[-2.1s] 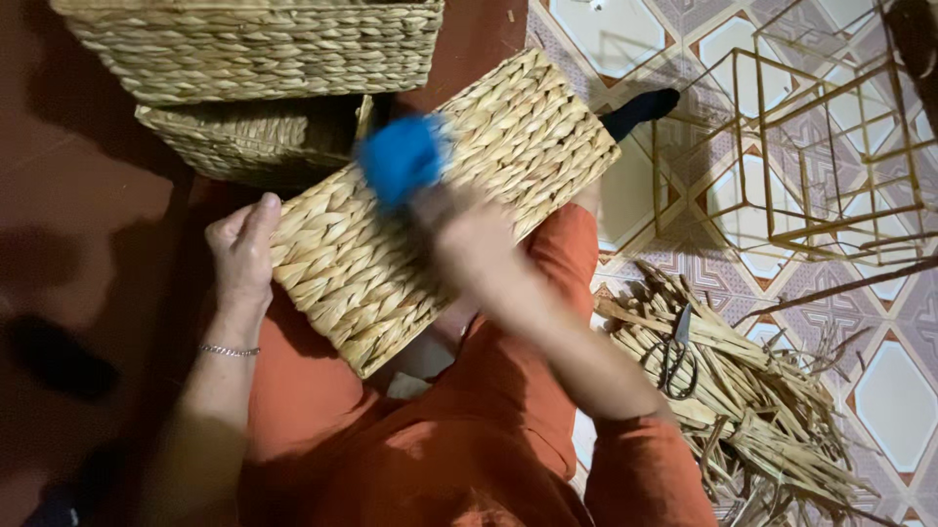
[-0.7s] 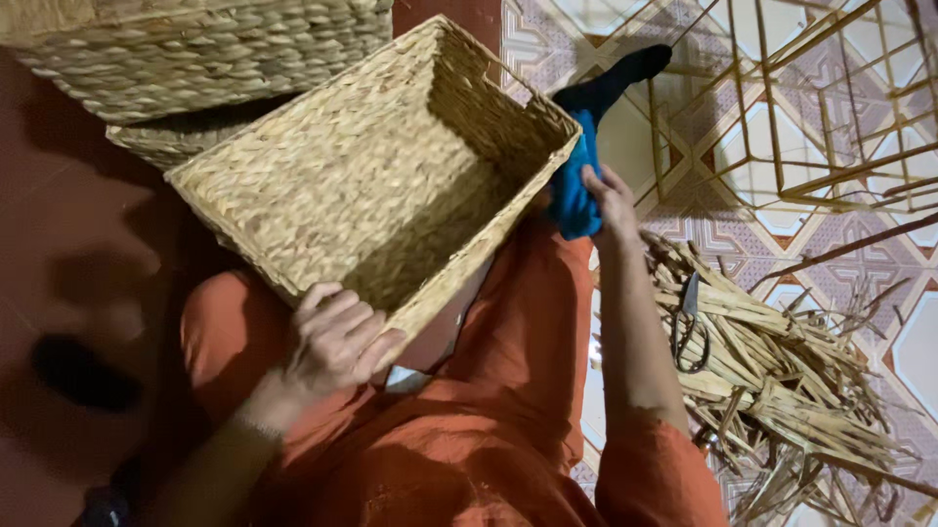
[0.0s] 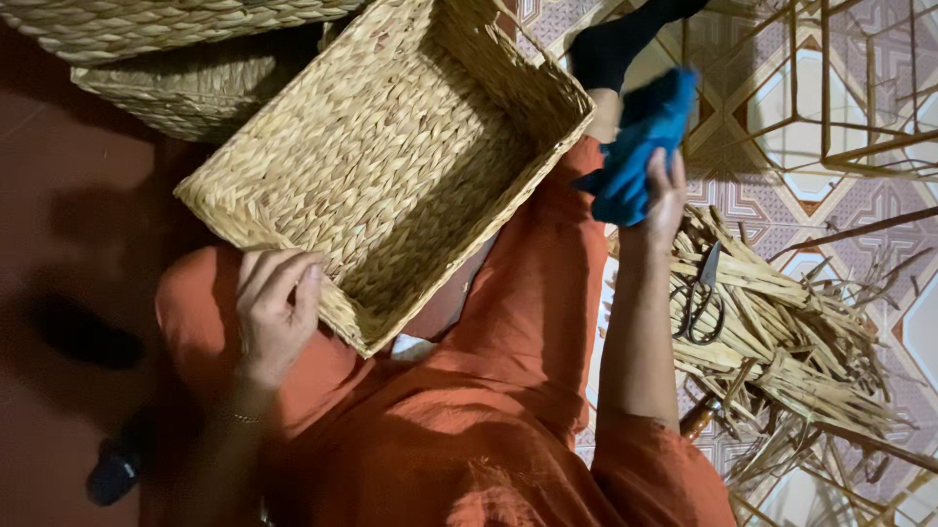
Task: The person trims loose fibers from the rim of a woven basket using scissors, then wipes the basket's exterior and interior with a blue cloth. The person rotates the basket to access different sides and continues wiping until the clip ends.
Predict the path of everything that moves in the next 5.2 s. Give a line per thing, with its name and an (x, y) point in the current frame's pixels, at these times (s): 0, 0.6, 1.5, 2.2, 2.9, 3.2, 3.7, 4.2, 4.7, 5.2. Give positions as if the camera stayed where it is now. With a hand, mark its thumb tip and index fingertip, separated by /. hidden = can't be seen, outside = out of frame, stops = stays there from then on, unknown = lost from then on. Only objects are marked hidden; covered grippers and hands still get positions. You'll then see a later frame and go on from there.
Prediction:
woven rectangular basket: (388, 164) (384, 158) (390, 156) (379, 157) (346, 185) (314, 201) (307, 206) (323, 198) (329, 190) (335, 189)
blue cloth: (642, 149) (577, 175) (577, 172) (580, 172) (518, 133) (326, 324) (459, 151) (381, 247) (477, 146) (478, 148)
left hand: (330, 266)/(325, 254) (546, 170)/(544, 143) (540, 164)/(539, 155) (541, 168)/(534, 166) (261, 233)/(255, 218) (190, 268)/(122, 245) (214, 273)/(195, 259) (220, 272)/(214, 259) (393, 272)/(391, 269) (401, 268)/(398, 277)
right hand: (658, 149)/(649, 132) (592, 185)/(594, 166) (591, 179)/(586, 164) (583, 185)/(586, 169) (502, 186)/(512, 137) (394, 379)/(330, 345) (480, 198)/(464, 163) (456, 274)/(399, 249) (493, 187)/(480, 148) (491, 185)/(481, 147)

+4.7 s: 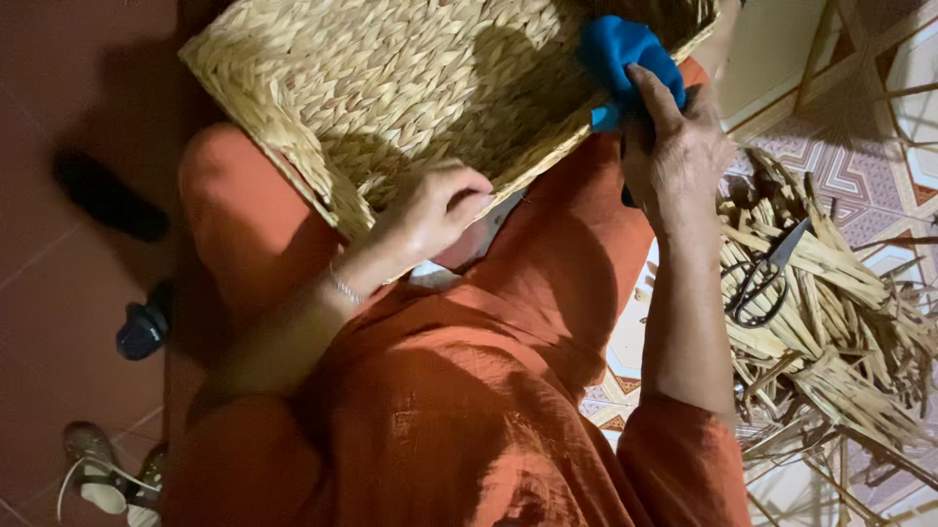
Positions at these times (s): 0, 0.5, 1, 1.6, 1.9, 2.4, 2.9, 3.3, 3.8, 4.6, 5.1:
woven rectangular basket: (440, 85) (446, 86) (449, 74) (444, 80) (408, 96) (401, 112) (385, 109) (401, 97) (411, 105) (434, 94) (437, 98)
blue cloth: (630, 70) (630, 73) (622, 70) (409, 253) (492, 182) (217, 198) (351, 293) (195, 196) (171, 57) (183, 39) outside
left hand: (487, 199)/(484, 195) (492, 196)/(486, 205) (484, 214)/(490, 214) (189, 120)/(179, 94) (131, 102)/(151, 54) (92, 112)/(181, 63) (69, 127)/(163, 65) (75, 122)/(175, 72) (201, 133)/(183, 92) (255, 164)/(188, 93) (252, 162)/(198, 88)
right hand: (629, 127)/(636, 74) (626, 123)/(635, 73) (625, 116)/(627, 75) (471, 318)/(410, 269) (516, 230)/(491, 191) (295, 234)/(228, 204) (431, 338)/(362, 313) (270, 241)/(205, 204) (296, 76)/(200, 53) (314, 102)/(206, 66) outside

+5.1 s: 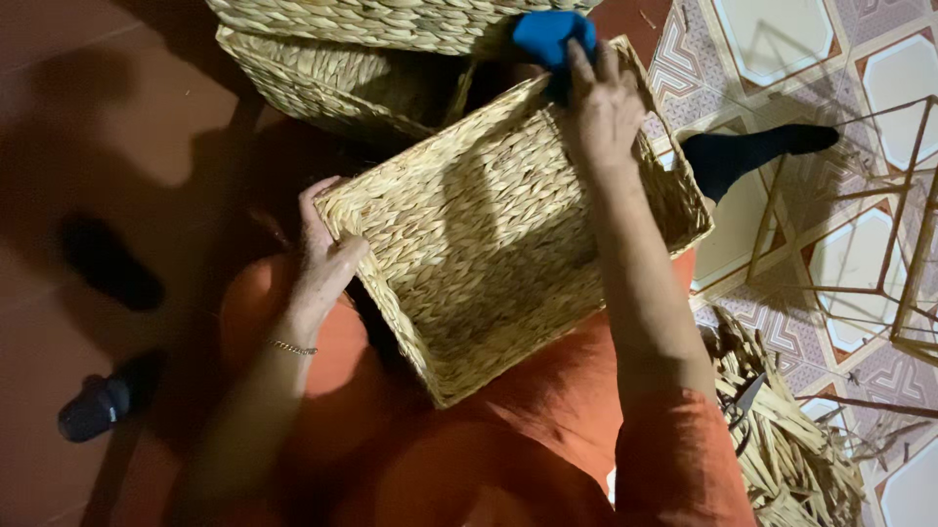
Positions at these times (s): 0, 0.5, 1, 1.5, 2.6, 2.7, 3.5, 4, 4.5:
blue cloth: (554, 44) (379, 132) (649, 71) (653, 121) (675, 190) (683, 197) (681, 192) (674, 185) (673, 190)
left hand: (356, 243)/(336, 182) (356, 243)/(334, 182) (390, 171)/(379, 152) (415, 137)/(424, 134) (428, 136)/(431, 139) (424, 135)/(429, 136) (430, 133)/(426, 131) (495, 110)/(538, 98) (514, 111)/(541, 104)
right hand: (588, 90)/(570, 41) (437, 154)/(400, 132) (664, 115)/(673, 72) (649, 128)/(676, 105) (675, 211)/(693, 179) (681, 216)/(696, 185) (677, 210)/(699, 184) (670, 218)/(692, 191) (670, 222)/(691, 198)

